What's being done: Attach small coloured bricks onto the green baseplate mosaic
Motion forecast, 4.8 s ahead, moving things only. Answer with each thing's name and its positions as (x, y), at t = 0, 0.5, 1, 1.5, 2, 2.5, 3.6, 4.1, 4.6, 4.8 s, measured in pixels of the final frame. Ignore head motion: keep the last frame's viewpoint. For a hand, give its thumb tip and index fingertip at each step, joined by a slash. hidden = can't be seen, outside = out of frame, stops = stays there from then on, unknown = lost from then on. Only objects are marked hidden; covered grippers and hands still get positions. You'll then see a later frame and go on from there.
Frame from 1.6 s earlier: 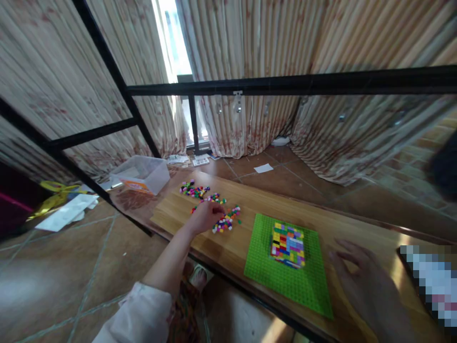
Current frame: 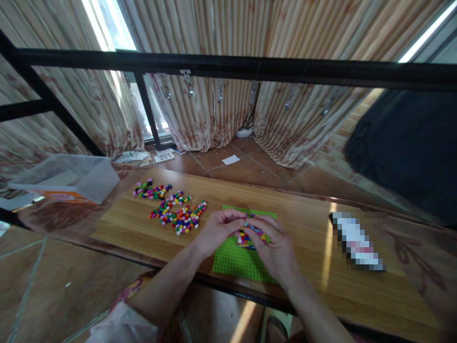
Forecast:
small pale grey brick: (246, 222) (249, 221) (266, 218) (259, 221) (258, 220) (258, 221) hidden hidden hidden hidden
small white brick: (204, 203) (204, 203) (204, 203) (204, 203) (204, 203) (204, 203) (204, 203) (211, 204) (220, 206) (225, 206)
left hand: (248, 223)/(249, 220) (252, 223)/(252, 221) (236, 215)/(237, 214) (236, 223)/(242, 221) (237, 224)/(243, 221) (239, 225)/(245, 221) (195, 208)/(199, 213) (208, 211)/(211, 210) (217, 209)/(220, 206) (224, 207)/(228, 203)
right hand: (248, 229)/(244, 223) (251, 228)/(245, 225) (268, 218)/(264, 219) (259, 221)/(259, 220) (258, 220)/(261, 213) (258, 220)/(259, 214) (267, 220)/(263, 219) (266, 221)/(264, 219) (269, 218)/(268, 216) (267, 218)/(263, 214)

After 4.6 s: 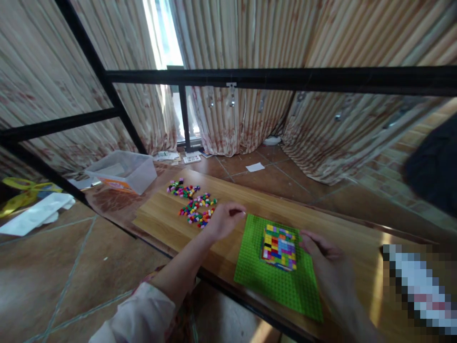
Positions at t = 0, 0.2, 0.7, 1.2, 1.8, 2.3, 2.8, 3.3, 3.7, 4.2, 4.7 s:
small white brick: (248, 213) (253, 214) (251, 234) (258, 241) (259, 243) (280, 241) (285, 240) (300, 239) (292, 239) stops
small green brick: hidden (252, 222) (257, 235) (264, 245) (264, 246) hidden hidden hidden hidden hidden hidden
small pink brick: hidden hidden (261, 232) (270, 239) hidden hidden hidden hidden hidden hidden hidden
left hand: (244, 216)/(247, 213) (254, 216)/(257, 212) (262, 227)/(272, 223) (265, 220)/(281, 226) (277, 241)/(281, 232) (281, 243)/(278, 247) (279, 242)/(273, 242) (269, 229)/(267, 235) (270, 231)/(265, 237) (271, 234)/(263, 239) (271, 234)/(262, 238)
right hand: (302, 236)/(299, 233) (301, 235)/(295, 230) (284, 242)/(278, 233) (271, 248)/(267, 232) (274, 247)/(274, 247) (281, 245)/(276, 239) (286, 245)/(281, 242) (302, 239)/(299, 236) (293, 241)/(290, 237) (291, 239)/(289, 238) (292, 236)/(293, 235)

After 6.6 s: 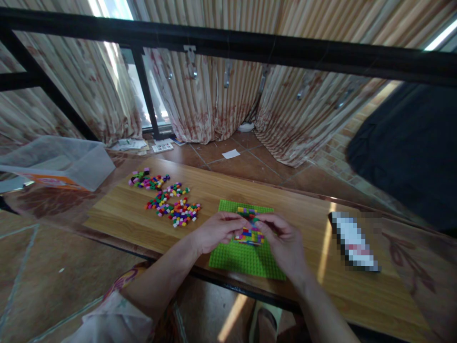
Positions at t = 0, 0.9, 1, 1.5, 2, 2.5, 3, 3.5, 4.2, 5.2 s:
small green brick: (254, 221) (262, 217) (261, 217) (263, 216) (262, 216) (262, 215) (262, 215) hidden hidden hidden
small pink brick: hidden hidden hidden hidden hidden hidden hidden hidden (235, 219) (266, 224)
small magenta brick: hidden hidden hidden hidden hidden hidden hidden (224, 221) (234, 222) hidden
left hand: (252, 222)/(249, 230) (241, 216)/(236, 221) (241, 217)/(236, 222) (241, 217)/(237, 223) (243, 219)/(238, 225) (245, 220)/(237, 226) (237, 214)/(233, 221) (229, 201)/(234, 208) (222, 194)/(247, 201) (240, 218)/(242, 219)
right hand: (258, 223)/(255, 220) (263, 220)/(261, 218) (262, 219)/(261, 218) (263, 217)/(261, 215) (262, 216)/(261, 213) (261, 215)/(262, 212) (266, 215)/(261, 221) (276, 215)/(273, 217) (238, 229)/(236, 223) (268, 224)/(265, 224)

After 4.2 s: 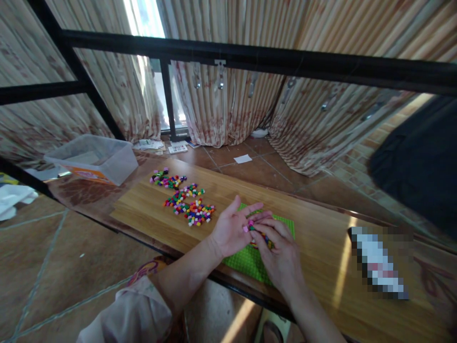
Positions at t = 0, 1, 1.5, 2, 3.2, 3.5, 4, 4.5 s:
small pink brick: (251, 223) (281, 231) (279, 231) (280, 232) hidden hidden hidden hidden
small magenta brick: (249, 226) hidden hidden hidden (251, 225) (251, 226) (256, 229) (262, 231)
left hand: (238, 197)/(263, 206) (255, 223)/(256, 224) (255, 223)/(256, 225) (255, 224)/(255, 225) (244, 200)/(265, 208) (246, 202)/(269, 212) (250, 204)/(271, 216) (251, 207)/(264, 215)
right hand: (254, 233)/(251, 227) (283, 231)/(280, 231) (281, 230)/(279, 233) (282, 230)/(278, 235) (258, 234)/(251, 227) (257, 231)/(250, 225) (256, 232)/(248, 228) (266, 233)/(262, 230)

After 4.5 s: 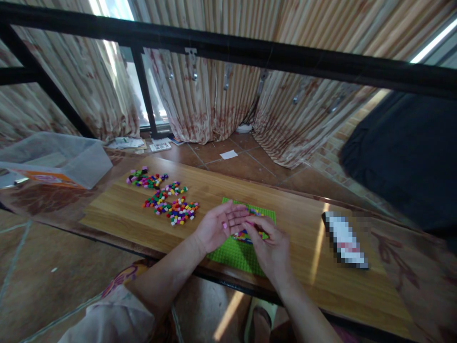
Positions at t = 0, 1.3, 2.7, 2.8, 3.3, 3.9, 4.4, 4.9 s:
small magenta brick: (243, 224) (260, 223) (261, 223) (261, 223) hidden hidden hidden hidden
small light pink brick: (226, 226) hidden hidden hidden (228, 228) (253, 227) (271, 227) (264, 226)
left hand: (232, 202)/(246, 208) (253, 228)/(254, 229) (250, 227)/(252, 228) (252, 225)/(252, 228) (235, 202)/(248, 211) (236, 206)/(249, 210) (238, 210)/(238, 211) (241, 215)/(241, 216)
right hand: (247, 226)/(243, 223) (262, 226)/(259, 223) (260, 223)/(265, 225) (264, 221)/(266, 225) (243, 237)/(238, 230) (242, 232)/(239, 227) (269, 227)/(271, 224) (262, 225)/(264, 222)

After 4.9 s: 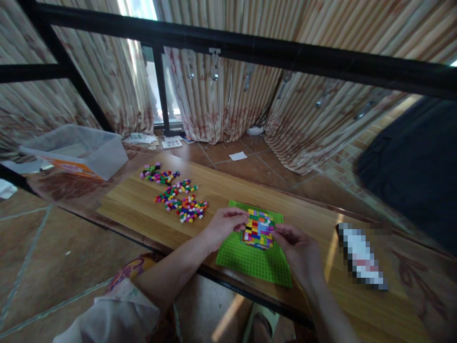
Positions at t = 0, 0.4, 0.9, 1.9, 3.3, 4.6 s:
left hand: (251, 218)/(251, 219) (252, 221)/(252, 221) (252, 225)/(252, 225) (218, 202)/(221, 204) (262, 221)/(266, 221) (266, 223)/(268, 223)
right hand: (272, 230)/(274, 227) (269, 229)/(272, 227) (268, 229)/(273, 227) (287, 223)/(286, 229) (273, 225)/(270, 225) (270, 237)/(260, 227)

